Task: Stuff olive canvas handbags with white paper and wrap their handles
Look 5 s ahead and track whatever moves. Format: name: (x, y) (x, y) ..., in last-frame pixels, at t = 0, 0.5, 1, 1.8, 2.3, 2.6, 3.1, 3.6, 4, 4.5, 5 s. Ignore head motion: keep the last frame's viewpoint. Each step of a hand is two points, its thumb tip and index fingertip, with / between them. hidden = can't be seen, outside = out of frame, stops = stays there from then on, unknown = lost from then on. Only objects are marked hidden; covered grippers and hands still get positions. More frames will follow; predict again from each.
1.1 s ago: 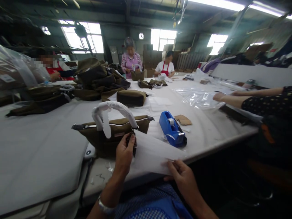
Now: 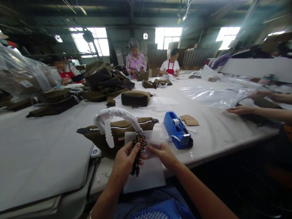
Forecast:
white wrapping paper sheet: (146, 165) (144, 153) (144, 156) (142, 158) (138, 157) (136, 154) (136, 153) (135, 154) (136, 156) (137, 138) (135, 158)
left hand: (143, 143)/(143, 146) (139, 148)/(140, 157) (140, 145)/(144, 142) (138, 147)/(139, 143) (137, 148)/(135, 137) (133, 145)/(133, 136) (133, 145)/(132, 139) (132, 143)/(132, 138) (134, 143)/(136, 139) (136, 148)/(137, 142) (140, 144)/(141, 144)
right hand: (149, 147)/(145, 147) (142, 142)/(140, 138) (144, 142)/(139, 138) (143, 147)/(143, 147) (140, 141)/(143, 147) (138, 140)/(143, 148) (140, 138)/(143, 146) (138, 139)/(143, 146) (138, 139)/(144, 147) (138, 138)/(141, 146) (139, 139)/(142, 146)

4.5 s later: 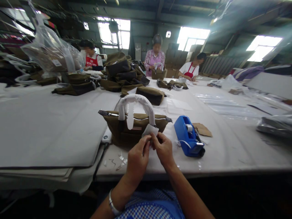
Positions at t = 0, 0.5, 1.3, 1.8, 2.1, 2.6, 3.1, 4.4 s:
white wrapping paper sheet: (150, 133) (146, 152) (146, 148) (145, 149) (146, 148) (146, 149) (144, 152) (148, 151)
piece of clear tape: hidden hidden hidden (205, 141) (199, 156) (178, 155) (151, 135) hidden
left hand: (148, 143)/(150, 137) (153, 140)/(153, 140) stops
right hand: (151, 134)/(153, 143) (152, 135)/(153, 142) (196, 133)/(193, 136) (210, 142)/(207, 143) (201, 152)/(197, 155) (180, 153)/(178, 155) (151, 133)/(153, 140) (154, 139)/(150, 137)

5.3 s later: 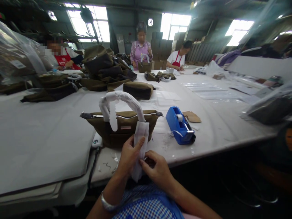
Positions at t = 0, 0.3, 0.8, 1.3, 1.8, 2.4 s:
piece of clear tape: hidden hidden hidden (190, 137) (176, 155) (137, 155)
left hand: (143, 136)/(144, 137) (142, 154)/(141, 151) (140, 153)/(140, 150) (139, 151)/(137, 147) (140, 152)/(135, 148) (139, 157)/(135, 149)
right hand: (141, 161)/(140, 161) (141, 161)/(138, 160) (187, 125)/(185, 127) (194, 136)/(192, 136) (180, 150)/(178, 150) (137, 152)/(142, 159)

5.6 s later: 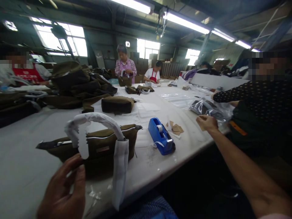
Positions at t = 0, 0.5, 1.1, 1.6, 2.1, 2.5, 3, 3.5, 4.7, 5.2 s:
olive canvas handbag: hidden hidden (108, 160) (107, 163) (109, 163) (106, 161) (104, 161) (103, 160) (102, 164) (102, 165)
white wrapping paper sheet: (120, 172) (120, 172) (138, 174) (146, 174) (140, 138) (141, 150) (138, 138) (139, 136) hidden hidden
brown cardboard hang tag: (201, 124) (203, 115) (141, 168) hidden hidden hidden hidden (109, 162) (107, 161) (104, 166)
right hand: (199, 118)/(199, 117) (200, 105)/(200, 107) (129, 147)/(127, 148) (112, 148)/(112, 152) (120, 148)/(113, 143) (110, 157)/(105, 151) unknown

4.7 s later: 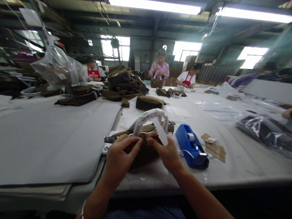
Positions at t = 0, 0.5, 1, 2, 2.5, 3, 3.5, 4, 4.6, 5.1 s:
olive canvas handbag: (141, 148) (141, 148) (141, 148) (141, 148) (141, 148) (140, 150) (139, 146) (139, 140) stops
white wrapping paper sheet: hidden hidden hidden hidden hidden hidden (168, 155) (167, 134) (165, 133) (165, 131)
brown cardboard hang tag: (144, 147) (141, 150) (141, 150) (141, 152) (140, 152) (142, 150) (142, 141) (145, 147) (142, 145) (143, 144)
left hand: (140, 142)/(141, 140) (140, 143)/(141, 141) (138, 143)/(139, 142) (139, 143)/(141, 142) (140, 145)/(141, 144) (140, 143)/(140, 139) (124, 149)/(115, 138) (145, 142)/(146, 137) (140, 138)/(141, 137) (141, 138)/(143, 138)
right hand: (147, 139)/(148, 140) (145, 140)/(146, 141) (144, 141)/(145, 141) (145, 140)/(144, 141) (143, 143)/(143, 144) (146, 141)/(144, 137) (169, 135)/(169, 128) (152, 140)/(147, 135) (149, 138)/(144, 137) (150, 137)/(145, 135)

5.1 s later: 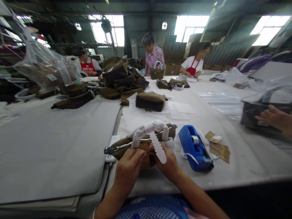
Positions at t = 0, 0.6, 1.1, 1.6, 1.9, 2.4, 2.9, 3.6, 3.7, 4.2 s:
olive canvas handbag: (141, 148) (142, 148) (142, 149) (144, 151) (146, 153) (144, 148) (140, 148) (215, 121) stops
white wrapping paper sheet: (169, 145) (169, 144) (169, 159) (166, 145) (158, 149) (156, 146) (158, 141) hidden hidden hidden
brown cardboard hang tag: (146, 161) (145, 160) (136, 161) (132, 135) (132, 134) (132, 134) (134, 131) (189, 106) hidden hidden
left hand: (143, 154)/(146, 154) (142, 153)/(143, 153) (129, 160)/(113, 147) (129, 140)/(128, 135) (130, 141)/(127, 133) (146, 153)/(146, 144) unknown
right hand: (153, 150)/(147, 148) (152, 149)/(147, 148) (170, 142)/(173, 131) (167, 122)/(166, 122) (139, 138)/(142, 124) (153, 133)/(155, 123) (171, 139)/(171, 129) (186, 115)/(185, 111) (177, 111)/(180, 106) (171, 111)/(173, 108)

